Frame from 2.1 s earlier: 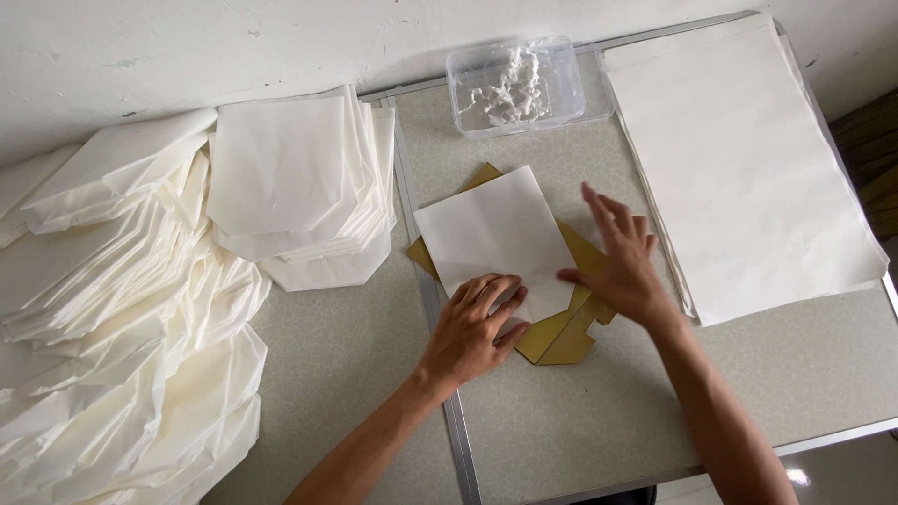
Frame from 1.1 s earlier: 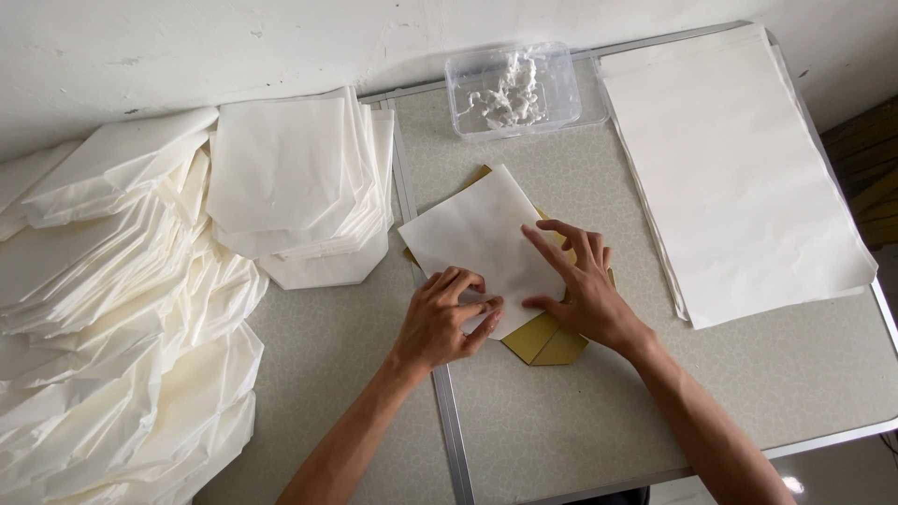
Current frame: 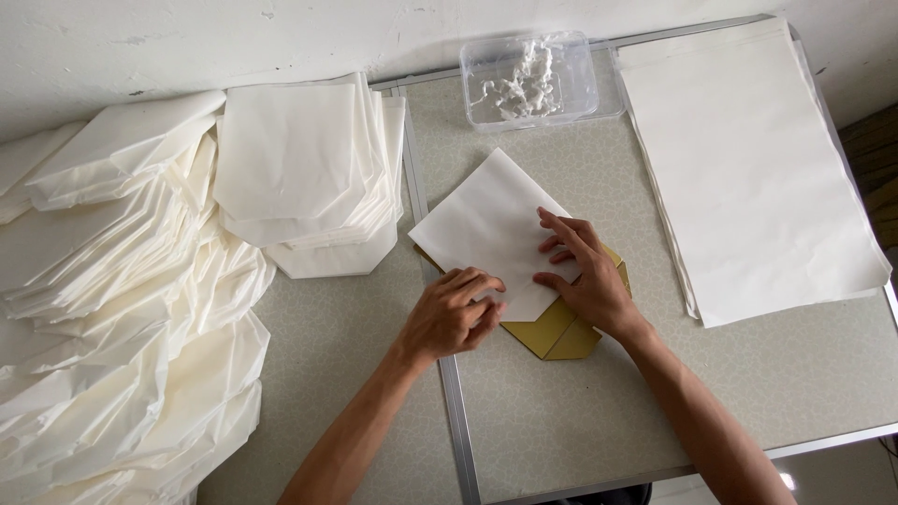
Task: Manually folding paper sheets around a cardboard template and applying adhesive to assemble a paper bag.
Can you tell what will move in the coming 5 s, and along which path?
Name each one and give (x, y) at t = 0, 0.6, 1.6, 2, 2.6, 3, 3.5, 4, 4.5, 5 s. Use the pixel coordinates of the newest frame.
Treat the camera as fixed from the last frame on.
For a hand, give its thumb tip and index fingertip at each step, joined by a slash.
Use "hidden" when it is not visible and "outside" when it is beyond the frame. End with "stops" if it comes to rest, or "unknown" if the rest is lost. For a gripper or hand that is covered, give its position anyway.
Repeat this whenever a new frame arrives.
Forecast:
left hand: (503, 306)/(484, 317) (533, 329)/(548, 293) (539, 341)/(552, 290) (533, 329)/(536, 311) (530, 320)/(537, 290) (527, 314)/(532, 274) (521, 307)/(516, 306) (524, 313)/(529, 280) (512, 299)/(516, 288) (520, 309)/(521, 304)
right hand: (535, 279)/(543, 211) (574, 242)/(580, 195) (548, 262)/(546, 215) (547, 265)/(543, 219) (539, 281)/(538, 230) (554, 255)/(536, 231) (549, 261)/(538, 232) (562, 250)/(553, 225) (590, 237)/(598, 199) (586, 246)/(613, 185)

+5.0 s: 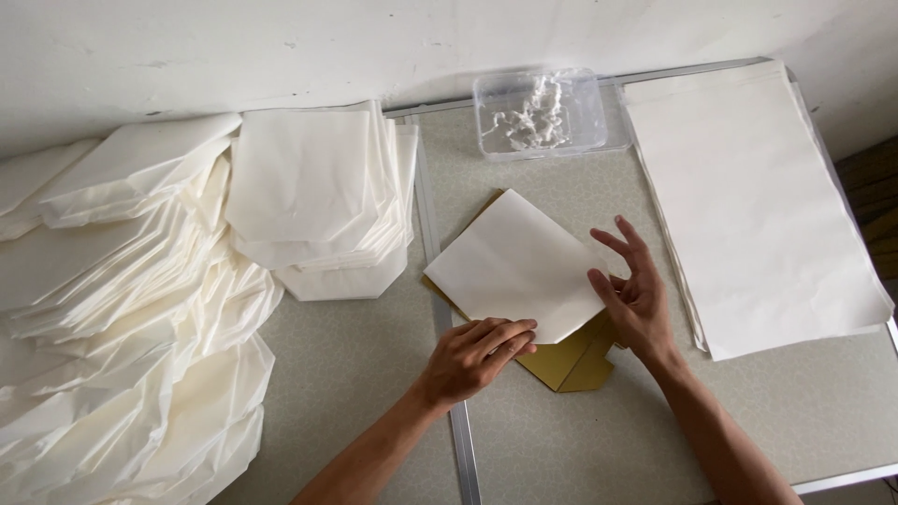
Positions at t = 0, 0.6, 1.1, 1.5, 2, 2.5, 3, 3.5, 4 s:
folded white paper bag: (518, 269) (543, 244) (389, 155) (301, 184) stops
gold cardboard template: (530, 293) (534, 292) (532, 294) (532, 289) (525, 297) (531, 301) (524, 304) (398, 297) (513, 328)
white paper sheet: (754, 209) (754, 209) (754, 209) (754, 209) (754, 209) (783, 219) (798, 229) (546, 283) (515, 307)
left hand: (531, 338)/(532, 333) (536, 361)/(511, 369) (533, 361)/(519, 360) (532, 364)/(506, 361) (548, 397)/(551, 344) (587, 433)/(589, 351) (576, 407)/(580, 368) (305, 432)/(318, 368) (526, 437)/(533, 390)
right hand: (596, 276)/(624, 217) (624, 263)/(651, 206) (454, 207)/(469, 137) (404, 280)/(377, 227) (659, 234)/(690, 191) (704, 224)/(741, 191) (731, 221)/(781, 198) (515, 366)/(501, 321) (666, 265)/(627, 219)

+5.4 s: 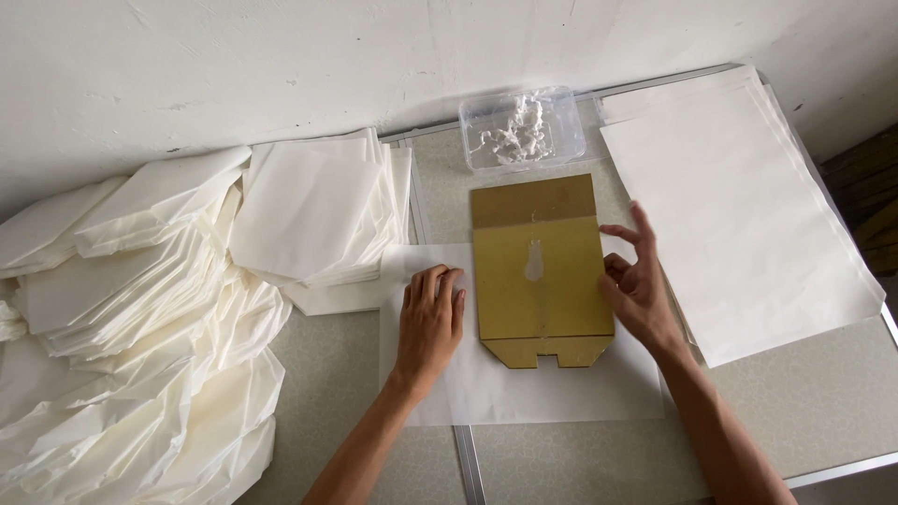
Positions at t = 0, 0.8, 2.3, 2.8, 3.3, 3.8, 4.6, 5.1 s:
gold cardboard template: (540, 272) (538, 261) (516, 265) (522, 268) (517, 279) stops
left hand: (461, 292)/(462, 278) (468, 295)/(464, 261) (474, 297)/(456, 258) (471, 296)/(463, 281) (470, 295)/(455, 277) (471, 298)/(452, 262) (468, 295)/(452, 264) (470, 297)/(449, 257)
right hand: (605, 284)/(639, 204) (585, 274)/(598, 225) (571, 279)/(561, 249) (568, 280)/(567, 235) (564, 285)/(566, 241) (564, 284)/(567, 240) stops

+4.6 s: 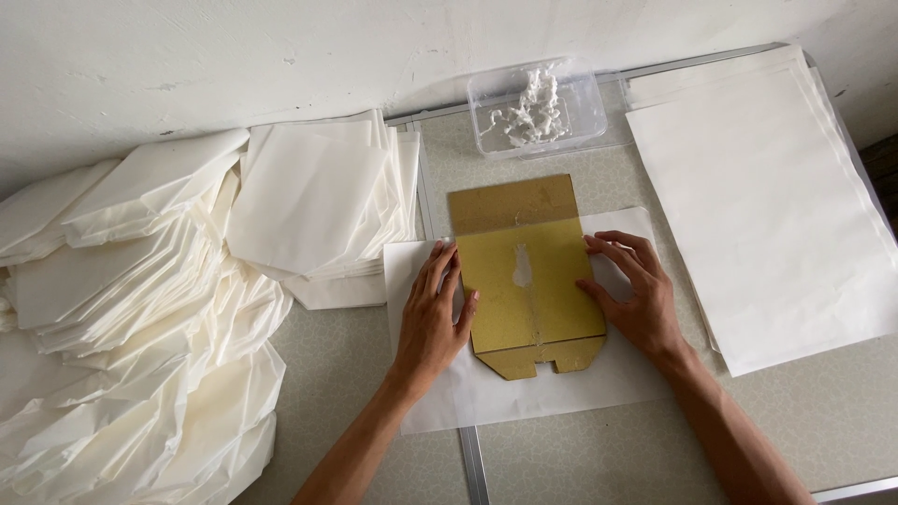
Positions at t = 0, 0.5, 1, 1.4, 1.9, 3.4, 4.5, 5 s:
white paper sheet: (533, 321) (533, 321) (529, 322) (523, 324) (499, 325) stops
left hand: (476, 293)/(460, 259) (479, 296)/(457, 252) (479, 296)/(457, 252) (477, 295)/(458, 255) (458, 295)/(459, 255) (495, 270)/(515, 246) (566, 243)/(575, 234) (566, 243)/(578, 231)
right hand: (582, 280)/(588, 239) (583, 279)/(589, 240) (622, 269)/(640, 216) (618, 287)/(626, 224) (553, 308)/(548, 260) (537, 328)/(522, 287) (585, 261)/(633, 199) (580, 307)/(612, 194)

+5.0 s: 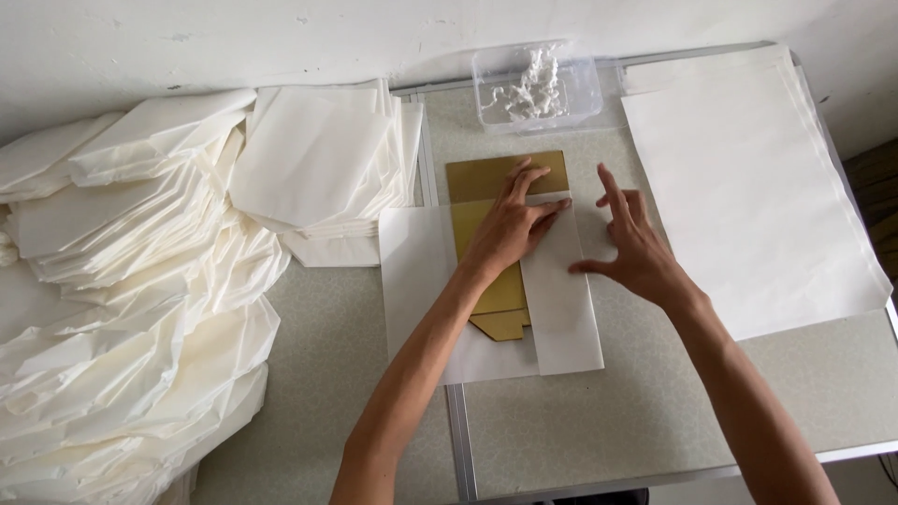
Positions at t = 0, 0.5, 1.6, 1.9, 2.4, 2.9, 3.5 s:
left hand: (557, 216)/(568, 206) (553, 217)/(566, 206) (556, 218)/(567, 206) (556, 218)/(564, 209) (532, 252)/(528, 206) (529, 249)/(518, 198) (519, 248)/(515, 201)
right hand: (567, 277)/(602, 168) (588, 364)/(620, 246) (524, 280)/(569, 226) (515, 321)/(548, 262) (512, 335)/(544, 263) (559, 293)/(580, 240) (542, 134)/(546, 70)

